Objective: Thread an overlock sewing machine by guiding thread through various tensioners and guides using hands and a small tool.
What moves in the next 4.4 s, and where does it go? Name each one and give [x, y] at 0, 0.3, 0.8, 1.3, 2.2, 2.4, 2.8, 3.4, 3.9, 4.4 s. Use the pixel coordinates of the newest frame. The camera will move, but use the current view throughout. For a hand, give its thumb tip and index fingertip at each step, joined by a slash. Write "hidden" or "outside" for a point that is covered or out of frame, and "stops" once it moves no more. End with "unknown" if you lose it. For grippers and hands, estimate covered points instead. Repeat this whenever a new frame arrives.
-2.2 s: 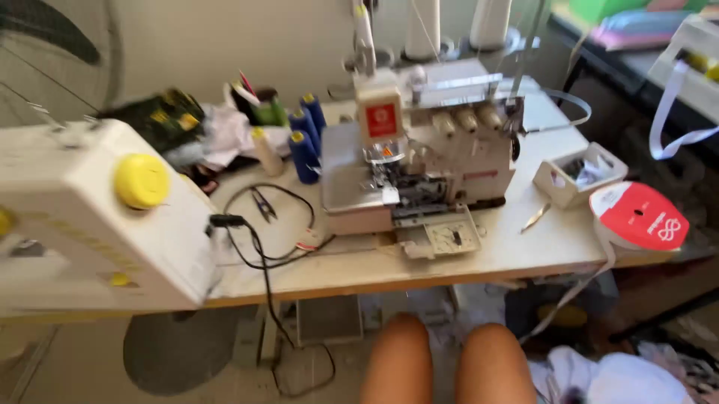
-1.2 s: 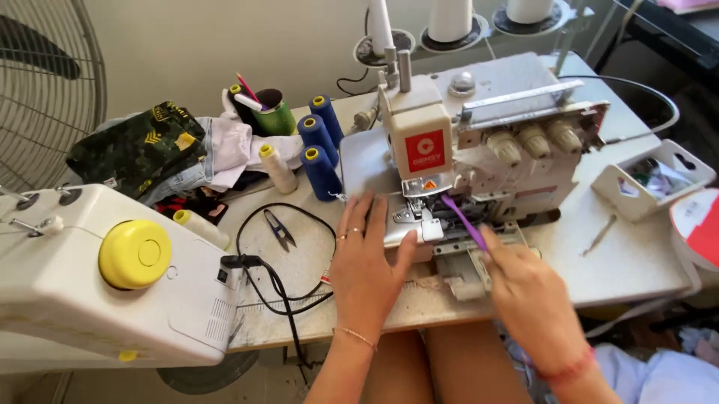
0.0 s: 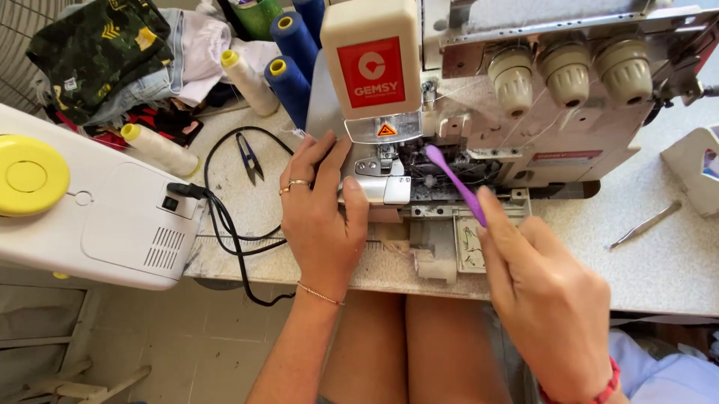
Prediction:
purple toothbrush: [470, 199] [468, 203] [482, 213] [553, 233] [472, 232] [439, 225] [452, 219] [452, 211] [483, 209] [486, 215]
left hand: [349, 179]/[347, 141] [348, 179]/[338, 140] [350, 177]/[342, 138] [349, 173]/[337, 130] [345, 171]/[327, 123] [347, 168]/[329, 121] [349, 168]/[331, 121] [348, 169]/[330, 122] [344, 169]/[325, 123] [346, 169]/[324, 123]
right hand: [479, 241]/[475, 192] [482, 240]/[469, 195] [507, 238]/[501, 205] [567, 251]/[572, 231] [476, 248]/[480, 236] [449, 231]/[458, 237] [452, 227]/[468, 253] [454, 222]/[481, 258] [496, 223]/[501, 236] [511, 227]/[504, 211]

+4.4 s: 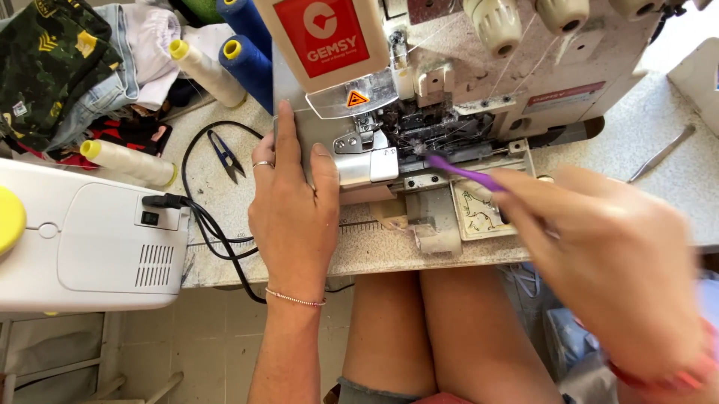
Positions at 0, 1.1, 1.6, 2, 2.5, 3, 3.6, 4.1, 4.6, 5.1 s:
purple toothbrush: [481, 178] [522, 167] [542, 145] [523, 141] [566, 134] [579, 156] [597, 202] [508, 212] [513, 184] [483, 180]
white thread: hidden hidden hidden hidden hidden hidden [336, 119] [303, 124] stops
left hand: [318, 153]/[284, 106] [315, 157]/[282, 110] [315, 158]/[282, 111] [314, 160]/[280, 112] [314, 158]/[280, 113] [311, 159]/[273, 111] [312, 121]/[294, 126] [272, 125]/[271, 123] [265, 134]/[267, 136] [267, 144]/[273, 142]
right hand: [509, 187]/[499, 171] [541, 170]/[534, 153] [570, 147]/[565, 123] [550, 146]/[546, 127] [586, 139]/[591, 131] [609, 160]/[606, 154] [644, 217]/[656, 202] [529, 218]/[523, 203] [523, 196]/[525, 180] [501, 197]/[497, 177]

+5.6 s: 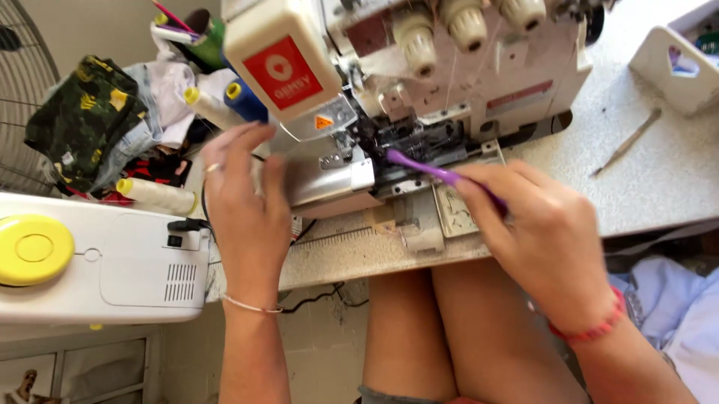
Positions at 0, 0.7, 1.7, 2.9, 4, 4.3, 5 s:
purple toothbrush: [447, 176] [439, 160] [432, 177] [418, 181] [411, 179] [436, 169] [410, 154]
left hand: [261, 162]/[265, 133] [281, 139]/[279, 136] [264, 140]/[272, 141] [263, 153]/[270, 133] [260, 165]/[267, 134] [260, 155]/[268, 141] [262, 148]/[269, 149]
right hand: [456, 194]/[456, 182] [462, 169]/[459, 150] [445, 199]/[452, 199] [448, 198]/[446, 204] [443, 228]/[426, 195] [457, 213]/[444, 175] [434, 195]/[421, 162]

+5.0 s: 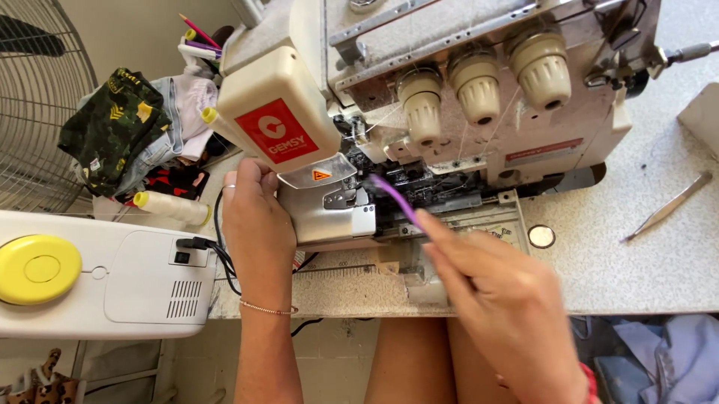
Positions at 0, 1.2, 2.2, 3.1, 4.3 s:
purple toothbrush: [409, 211] [372, 202] [399, 221] [389, 220] [416, 231]
left hand: [264, 182]/[271, 182] [255, 192]/[263, 191] [251, 200]/[250, 199] [252, 202]/[251, 200] [254, 199]/[256, 201]
right hand: [431, 258]/[420, 220] [405, 257]/[392, 223] [418, 254]/[411, 227] [407, 255]/[404, 224] [437, 278]/[434, 244]

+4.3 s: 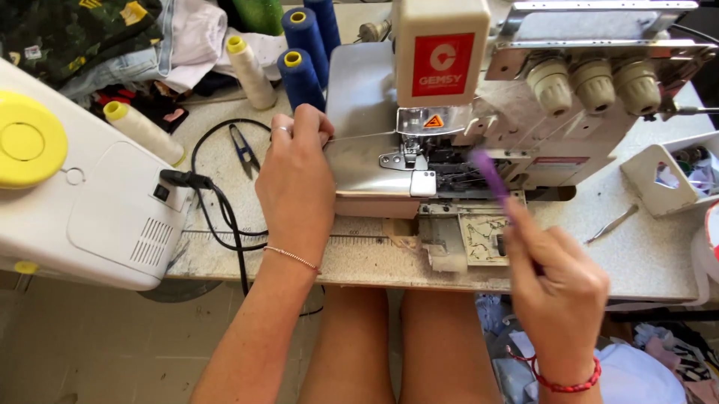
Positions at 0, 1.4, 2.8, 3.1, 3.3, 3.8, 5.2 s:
purple toothbrush: [499, 191] [492, 180] [610, 273] [612, 242] [608, 239] [620, 262] [601, 246]
white thread: [362, 136] [362, 136] [401, 136] [366, 131] [353, 138] [362, 153] [392, 146]
left hand: [319, 135]/[321, 138] [320, 135]/[323, 138] [373, 134]/[367, 140] [289, 136]/[305, 141] [258, 148]/[275, 154] [250, 178]/[265, 183] [294, 212]/[290, 203]
right hand: [510, 234]/[518, 203] [505, 220]/[509, 189] [594, 290]/[604, 261] [606, 260]/[615, 238] [599, 258]/[612, 235] [641, 270]/[633, 254] [616, 254]/[616, 246]

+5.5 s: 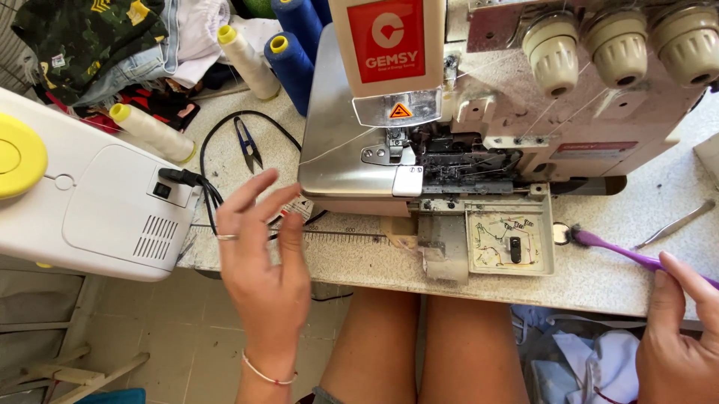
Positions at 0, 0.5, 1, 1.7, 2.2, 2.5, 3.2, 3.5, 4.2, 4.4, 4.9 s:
purple toothbrush: [640, 259] [647, 260] [641, 263] [641, 263] [641, 263] [643, 263] [622, 252] [568, 204] [626, 173] [573, 186] [456, 276]
left hand: [289, 213]/[292, 191] [376, 207]/[370, 170] [373, 203]/[366, 170] [372, 203]/[365, 173] [373, 204]/[366, 173] [364, 208]/[335, 159] [371, 179]/[336, 123] [363, 178]/[329, 125] stops
right hand: [667, 267]/[670, 255] [662, 271]/[672, 267] [440, 186]/[440, 175] [463, 165]/[460, 174] [461, 173]/[462, 185] [615, 246]/[632, 223] [653, 264]/[650, 247] [589, 205]/[582, 212] [647, 159]/[637, 170] [616, 180]/[583, 198] [509, 289]/[478, 274]

